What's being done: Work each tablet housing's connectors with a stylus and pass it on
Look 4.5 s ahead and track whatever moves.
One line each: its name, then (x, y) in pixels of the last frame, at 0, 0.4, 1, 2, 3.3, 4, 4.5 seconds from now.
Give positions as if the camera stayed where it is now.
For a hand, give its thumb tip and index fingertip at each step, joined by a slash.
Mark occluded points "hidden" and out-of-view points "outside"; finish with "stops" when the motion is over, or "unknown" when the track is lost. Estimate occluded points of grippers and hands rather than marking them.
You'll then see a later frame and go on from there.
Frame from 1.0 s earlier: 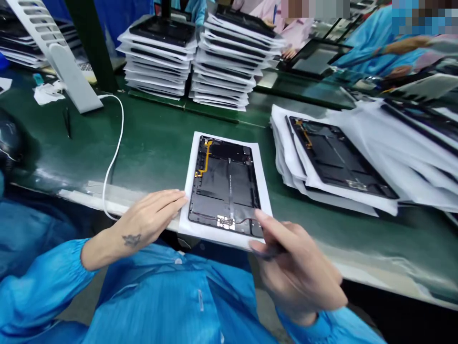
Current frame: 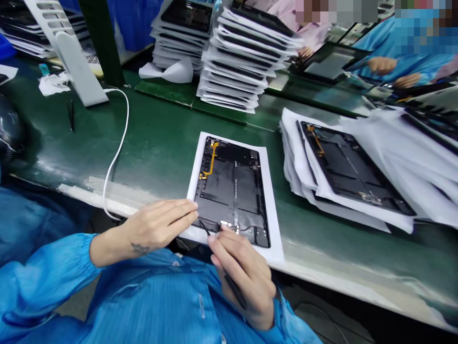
black stylus: (223, 265) (247, 272) (238, 228) (239, 225) (240, 252) (245, 239) (236, 237)
left hand: (179, 220)/(196, 215) (185, 222)/(200, 216) (194, 228)/(207, 214) (186, 222)/(200, 213) (185, 221)/(198, 216) stops
right hand: (216, 254)/(205, 241) (237, 262)/(232, 247) (219, 219)/(210, 221) (225, 218)/(213, 219) (218, 233)/(206, 227) (219, 224)/(209, 222) (213, 225)/(200, 221)

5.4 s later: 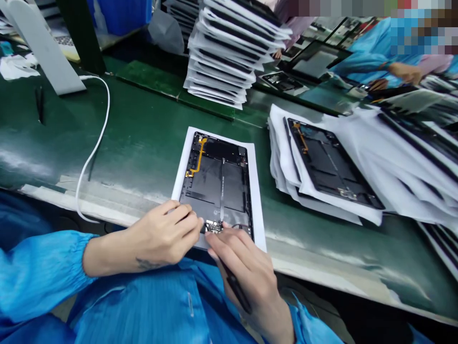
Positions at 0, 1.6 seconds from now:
black stylus: (230, 277) (276, 220)
left hand: (196, 231)/(201, 223) (159, 209)/(174, 216)
right hand: (214, 252)/(200, 240) (302, 216)/(274, 196)

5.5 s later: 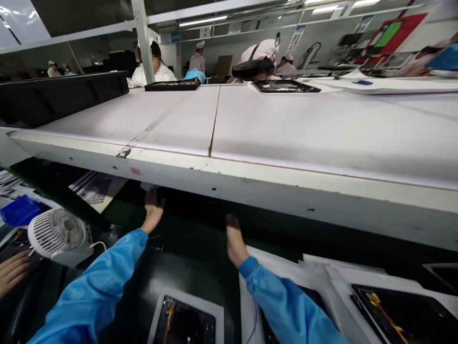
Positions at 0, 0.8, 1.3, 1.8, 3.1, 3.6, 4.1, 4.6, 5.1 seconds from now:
black tablet housing on white foam sheet: (186, 327) (186, 327) (186, 327) (186, 327) (184, 224) (187, 222) stops
left hand: (154, 201)/(149, 196) (136, 220)/(131, 212) outside outside (169, 229)/(169, 221) unknown
right hand: (212, 223)/(216, 220) (184, 258)/(191, 249) outside outside outside outside outside outside outside

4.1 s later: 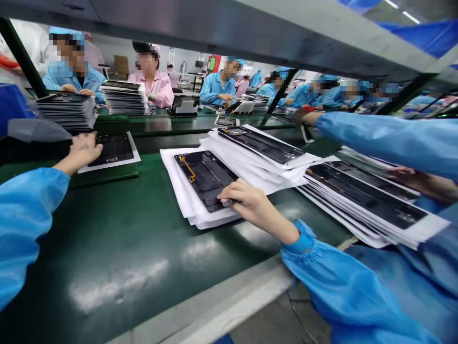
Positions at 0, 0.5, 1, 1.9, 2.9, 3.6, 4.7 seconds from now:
black stylus: (229, 203) (217, 208) (210, 212) outside outside outside outside
black tablet housing on white foam sheet: (209, 178) (209, 178) (212, 179) (135, 259) stops
left hand: (108, 143)/(105, 137) (199, 218)/(194, 219) (184, 197)/(180, 205) (89, 283)/(102, 263) outside outside outside
right hand: (227, 197)/(217, 201) (223, 204)/(215, 213) (217, 210)/(213, 216) outside (107, 336)/outside outside outside

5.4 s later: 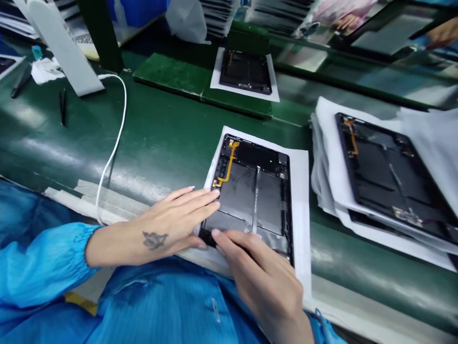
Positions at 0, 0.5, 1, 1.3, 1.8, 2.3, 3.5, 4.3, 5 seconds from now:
black stylus: (243, 252) (235, 248) (278, 281) (333, 325) (242, 314) outside (311, 313) (362, 336) outside
black tablet housing on white foam sheet: (252, 201) (252, 201) (252, 201) (252, 201) (252, 201) (252, 201) (252, 201) (251, 200) (255, 106)
left hand: (202, 242)/(223, 207) (211, 241)/(225, 208) (205, 236)/(221, 209) (191, 232)/(209, 213) (187, 241)/(205, 231) (195, 242)/(213, 232) (207, 244)/(226, 238) (233, 188)/(230, 169) unknown
right hand: (236, 250)/(211, 233) (230, 245)/(210, 233) (214, 239)/(211, 244) (273, 265)/(260, 233) (227, 275)/(217, 264) (253, 281)/(249, 263) (263, 270)/(250, 262) (300, 292)/(280, 279) outside

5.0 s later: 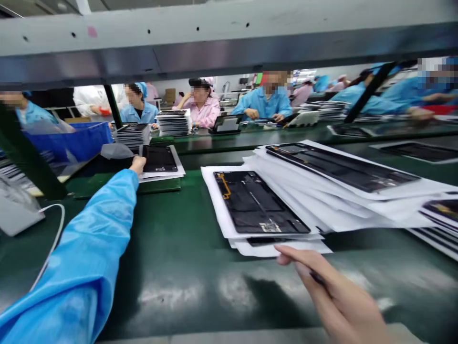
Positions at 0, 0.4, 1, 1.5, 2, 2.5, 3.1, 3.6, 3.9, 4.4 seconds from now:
black stylus: (315, 276) (261, 240) (254, 235) (258, 291) outside outside outside outside outside outside
black tablet housing on white foam sheet: (163, 189) (159, 164) stops
black tablet housing on white foam sheet: (258, 202) (258, 202) (244, 196) (222, 217) (172, 279) (168, 280) stops
right hand: (294, 261)/(273, 248) (266, 233)/(246, 227) (255, 229)/(243, 232) (253, 292)/(226, 270) outside outside outside outside outside outside

